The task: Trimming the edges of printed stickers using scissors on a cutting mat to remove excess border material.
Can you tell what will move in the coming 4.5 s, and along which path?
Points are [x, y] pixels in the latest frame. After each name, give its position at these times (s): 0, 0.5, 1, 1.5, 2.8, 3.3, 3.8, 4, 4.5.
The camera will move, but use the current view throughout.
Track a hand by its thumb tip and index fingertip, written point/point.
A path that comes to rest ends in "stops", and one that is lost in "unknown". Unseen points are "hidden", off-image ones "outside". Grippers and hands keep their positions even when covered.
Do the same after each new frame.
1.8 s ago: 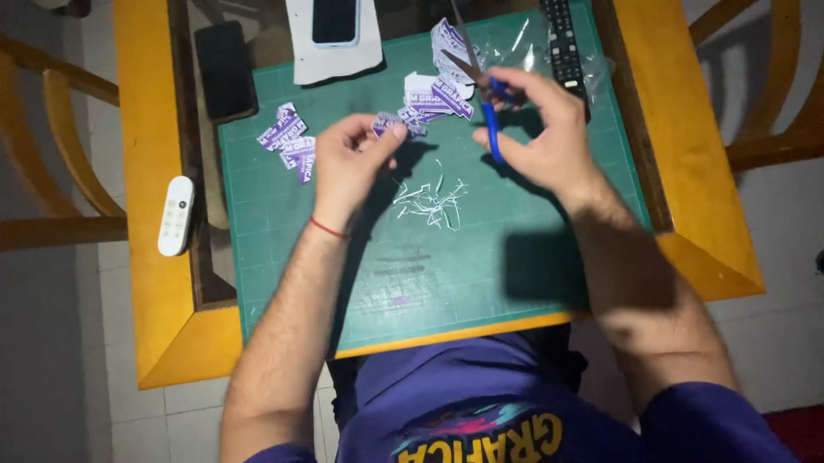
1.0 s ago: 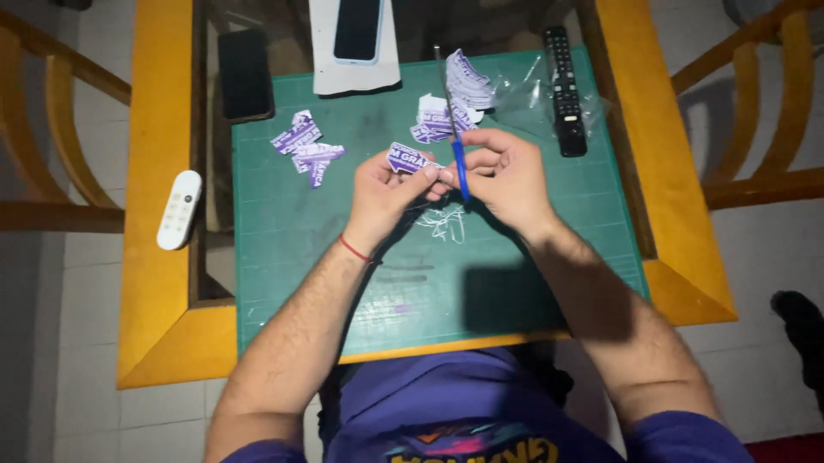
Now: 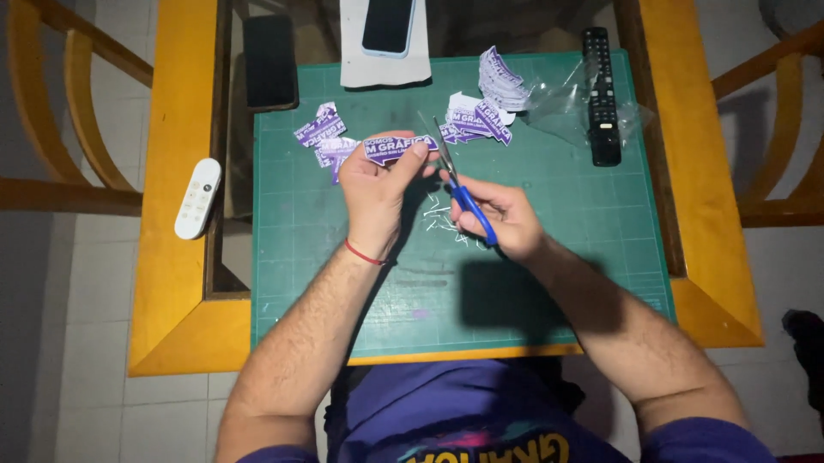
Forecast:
purple arrow-shaped sticker: [399, 148] [402, 154] [403, 157] [404, 157] [404, 159] [403, 156] [403, 151] [411, 152] [414, 158]
left hand: [424, 146]/[411, 133] [428, 152]/[415, 140] [430, 154]/[414, 142] [429, 153]/[414, 140] [430, 154]/[416, 141] [426, 156]/[411, 141] [425, 155]/[426, 157] [432, 160]/[431, 164] [436, 161]/[435, 164]

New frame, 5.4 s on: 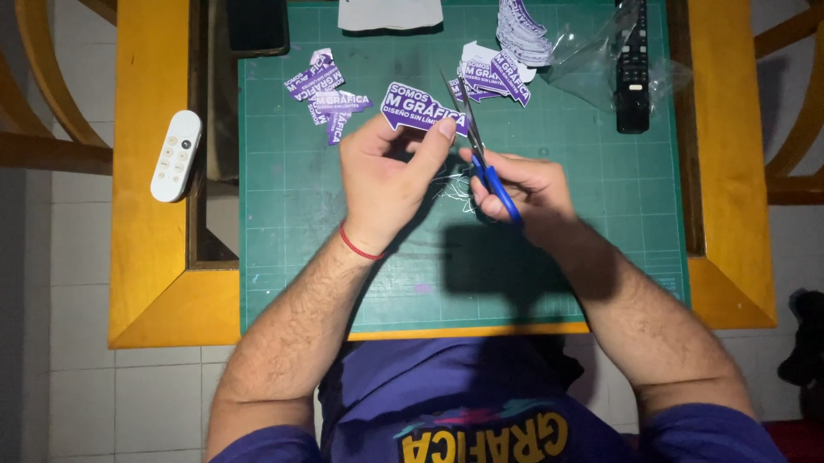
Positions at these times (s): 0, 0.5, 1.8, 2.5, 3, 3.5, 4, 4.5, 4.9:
purple arrow-shaped sticker: [422, 111] [421, 108] [436, 80] [443, 82] [443, 82] [445, 78] [474, 71] [487, 86] [487, 88]
left hand: [452, 121]/[446, 130] [445, 123]/[443, 131] [442, 113]/[446, 116] [448, 118]/[454, 121] [452, 118]/[455, 123] [467, 132]/[458, 122] [445, 123]/[450, 122] [450, 131]/[450, 138] [449, 132]/[448, 140]

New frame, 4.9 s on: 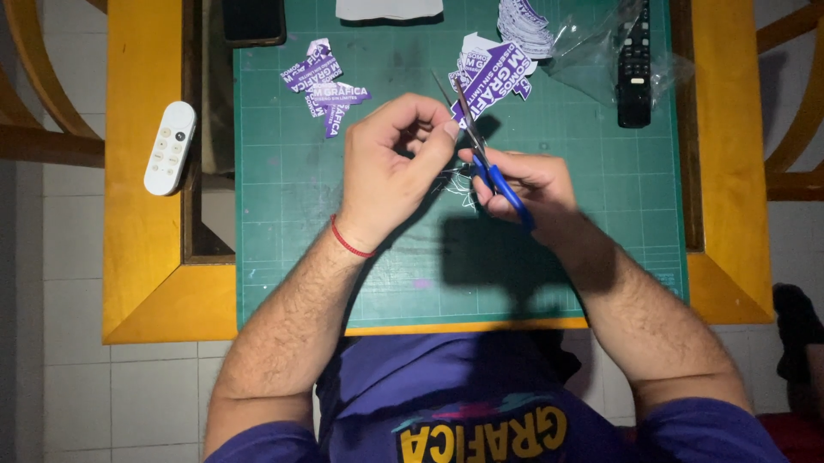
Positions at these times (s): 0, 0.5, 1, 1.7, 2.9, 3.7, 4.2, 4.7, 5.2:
purple arrow-shaped sticker: [489, 80] [488, 79] [490, 77] [470, 80] [457, 91] [450, 101] [449, 99] [454, 100] [446, 96]
left hand: [450, 125]/[449, 133] [451, 123]/[450, 132] [453, 123]/[453, 129] [449, 118]/[451, 126] [449, 116]/[445, 120] [458, 127]/[453, 146] [459, 125]/[458, 145] [469, 123]/[471, 139] [463, 123]/[463, 134]
right hand: [484, 206]/[467, 156] [481, 204]/[468, 154] [481, 202]/[470, 156] [485, 204]/[464, 158] [481, 204]/[460, 161] [507, 203]/[465, 165] [509, 197]/[467, 158] [490, 197]/[466, 158] [480, 193]/[467, 150]

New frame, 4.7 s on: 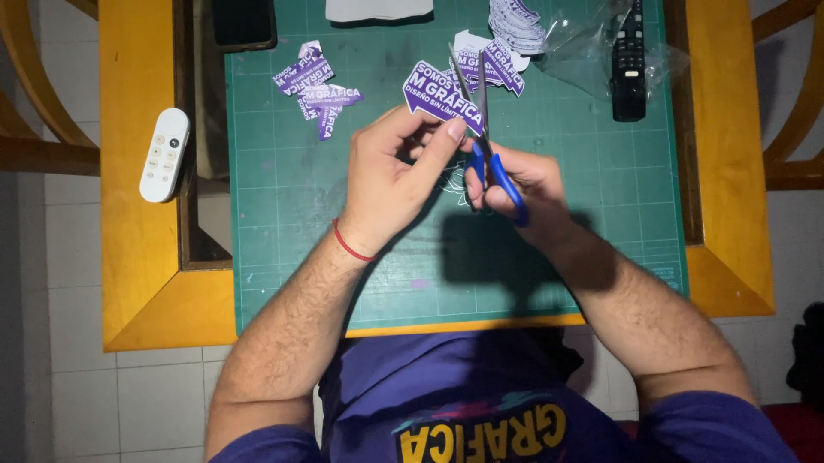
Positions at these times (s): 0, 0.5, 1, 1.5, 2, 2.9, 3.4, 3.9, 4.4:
purple arrow-shaped sticker: [443, 99] [435, 95] [441, 90] [441, 90] [439, 86] [439, 76] [455, 86] stops
left hand: [459, 122]/[462, 138] [453, 122]/[454, 133] [447, 116]/[454, 128] [447, 116]/[443, 132] [442, 116]/[436, 133] [437, 114]/[445, 112] [454, 117]/[456, 123] [444, 118]/[448, 126] [443, 119]/[443, 127]
right hand: [483, 195]/[459, 157] [474, 191]/[460, 149] [475, 193]/[461, 150] [473, 193]/[461, 151] [476, 193]/[463, 153] [467, 192]/[454, 152] [470, 195]/[457, 150] stops

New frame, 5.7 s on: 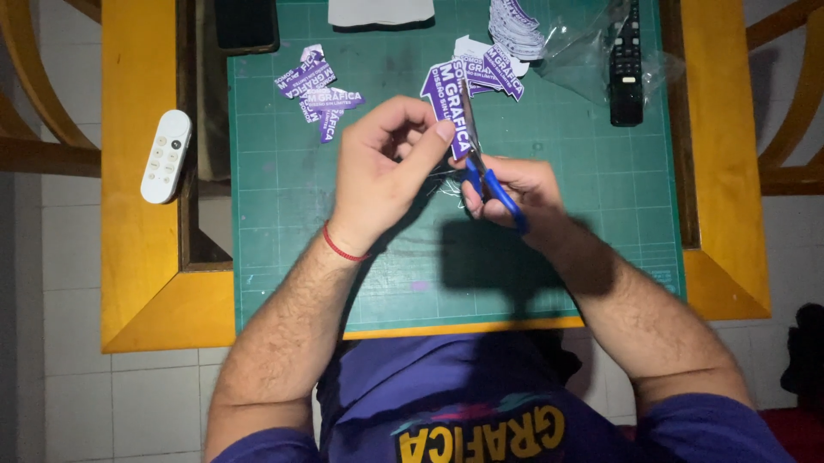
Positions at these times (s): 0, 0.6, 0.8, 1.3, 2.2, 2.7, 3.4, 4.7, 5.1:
purple arrow-shaped sticker: [449, 107] [452, 110] [451, 112] [446, 108] [441, 109] [441, 109] [456, 118] [451, 123] [453, 125]
left hand: [445, 125]/[443, 132] [457, 130]/[456, 138] [459, 130]/[455, 138] [453, 126]/[443, 137] [442, 124]/[428, 143] [442, 125]/[427, 146] [456, 137]/[444, 155] [449, 126]/[449, 131] [457, 125]/[457, 138]
right hand: [478, 208]/[455, 175] [484, 205]/[459, 171] [482, 202]/[460, 167] [478, 203]/[458, 162] [475, 201]/[461, 164] [472, 204]/[464, 163] [486, 209]/[468, 196] stops

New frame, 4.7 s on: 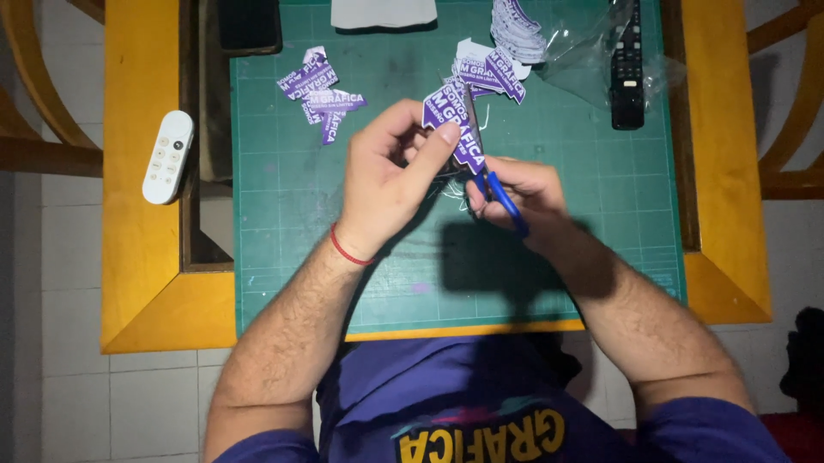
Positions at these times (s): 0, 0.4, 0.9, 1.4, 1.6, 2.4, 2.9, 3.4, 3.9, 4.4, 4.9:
right hand: [478, 207]/[469, 197] [478, 205]/[467, 196] [479, 204]/[470, 199] [479, 202]/[470, 190] [477, 200]/[465, 177] [475, 203]/[467, 190] [477, 202]/[463, 162] [482, 198]/[470, 159] [480, 201]/[468, 173] [482, 203]/[469, 182] [483, 209]/[463, 165]

